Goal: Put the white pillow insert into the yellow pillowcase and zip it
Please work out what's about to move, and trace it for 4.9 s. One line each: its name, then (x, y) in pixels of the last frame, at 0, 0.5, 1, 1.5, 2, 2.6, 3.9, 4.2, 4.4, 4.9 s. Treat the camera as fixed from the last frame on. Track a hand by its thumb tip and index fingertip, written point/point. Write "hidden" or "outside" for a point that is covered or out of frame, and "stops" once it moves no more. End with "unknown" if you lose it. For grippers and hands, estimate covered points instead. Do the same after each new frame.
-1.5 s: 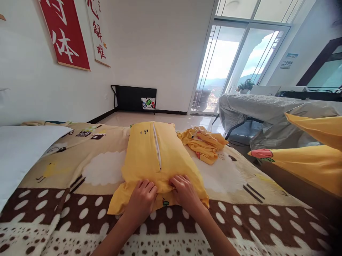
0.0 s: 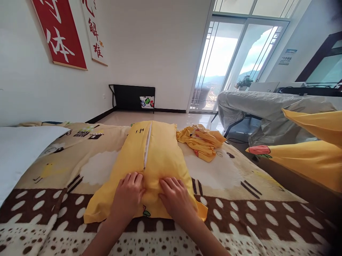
pillow in yellow "Hi" pillowcase: (149, 165) (150, 164) (150, 167) (150, 166) (154, 166) (153, 166) (152, 158) (151, 158) (158, 162) (161, 167)
left hand: (141, 186)/(142, 179) (143, 181)/(143, 184) (137, 195)/(139, 195) (141, 188)/(144, 190) (142, 191)/(147, 182) (149, 201)/(150, 200) (131, 186)/(139, 189) (129, 183)/(135, 184) (142, 191)/(132, 188) (137, 191)/(135, 194)
right hand: (163, 190)/(159, 184) (166, 189)/(162, 190) (164, 193)/(168, 197) (163, 192)/(158, 193) (176, 189)/(170, 186) (165, 194)/(162, 197) (190, 181)/(184, 179) (191, 184)/(186, 182) (203, 177)/(200, 177) unknown

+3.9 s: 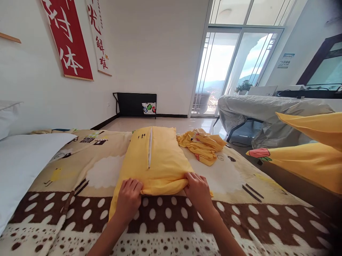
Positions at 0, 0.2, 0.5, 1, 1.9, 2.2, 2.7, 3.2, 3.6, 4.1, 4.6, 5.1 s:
pillow in yellow "Hi" pillowcase: (153, 162) (152, 162) (159, 166) (161, 170) (157, 168) (156, 172) (156, 171) (157, 171) (155, 166) (154, 166) (154, 173) (154, 172)
left hand: (133, 188)/(141, 191) (132, 185)/(137, 186) (144, 193)/(135, 190) (139, 193)/(137, 197) (123, 188)/(127, 186) (121, 204)/(110, 209) (119, 195)/(127, 194) (124, 194)/(125, 200) (128, 187)/(131, 181) (122, 192)/(122, 191) (112, 210)/(118, 203) (149, 206)/(153, 194)
right hand: (189, 185)/(184, 182) (191, 187)/(186, 186) (202, 180)/(200, 181) unknown

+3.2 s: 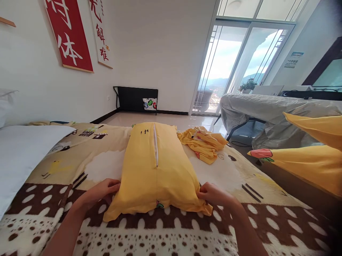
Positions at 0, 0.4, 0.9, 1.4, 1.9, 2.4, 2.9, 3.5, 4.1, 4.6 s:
left hand: (124, 190)/(124, 195) (128, 183)/(130, 176) (121, 188)/(121, 186) (111, 205)/(116, 198) (148, 202)/(153, 190) (152, 197)/(153, 199) (150, 203)/(155, 203) (152, 199)/(160, 198) (153, 193)/(157, 188) (154, 191)/(155, 195)
right hand: (196, 196)/(206, 203) (191, 183)/(185, 179) (194, 188)/(194, 189) (201, 196)/(198, 196) (170, 195)/(167, 197) (167, 201)/(171, 205) (167, 201)/(170, 204) (164, 196)/(162, 198) (166, 194)/(163, 194) (164, 194)/(166, 197)

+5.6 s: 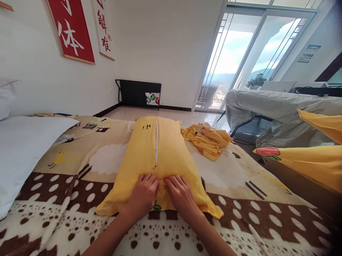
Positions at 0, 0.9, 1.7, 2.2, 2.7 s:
left hand: (156, 186)/(157, 189) (156, 185)/(158, 179) (156, 194)/(155, 197) (154, 187)/(155, 190) (157, 190)/(158, 195)
right hand: (168, 185)/(165, 187) (171, 181)/(168, 183) (171, 188)/(173, 196) (168, 188)/(166, 190) (169, 191)/(169, 196)

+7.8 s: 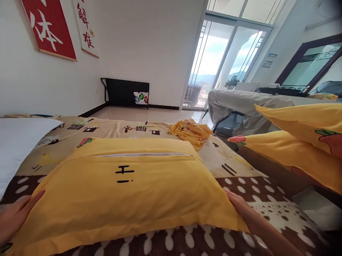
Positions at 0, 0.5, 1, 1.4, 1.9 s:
pillow in yellow "Hi" pillowcase: hidden (129, 190) (142, 176) (140, 180) (139, 177)

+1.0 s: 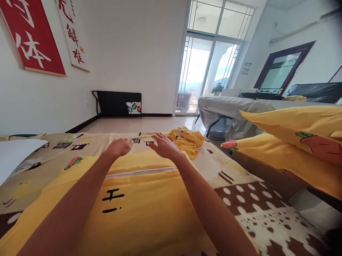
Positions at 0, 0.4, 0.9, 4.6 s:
right hand: (150, 148)/(151, 143) (155, 157)/(155, 157) (155, 157)/(155, 158) (174, 158)/(172, 156)

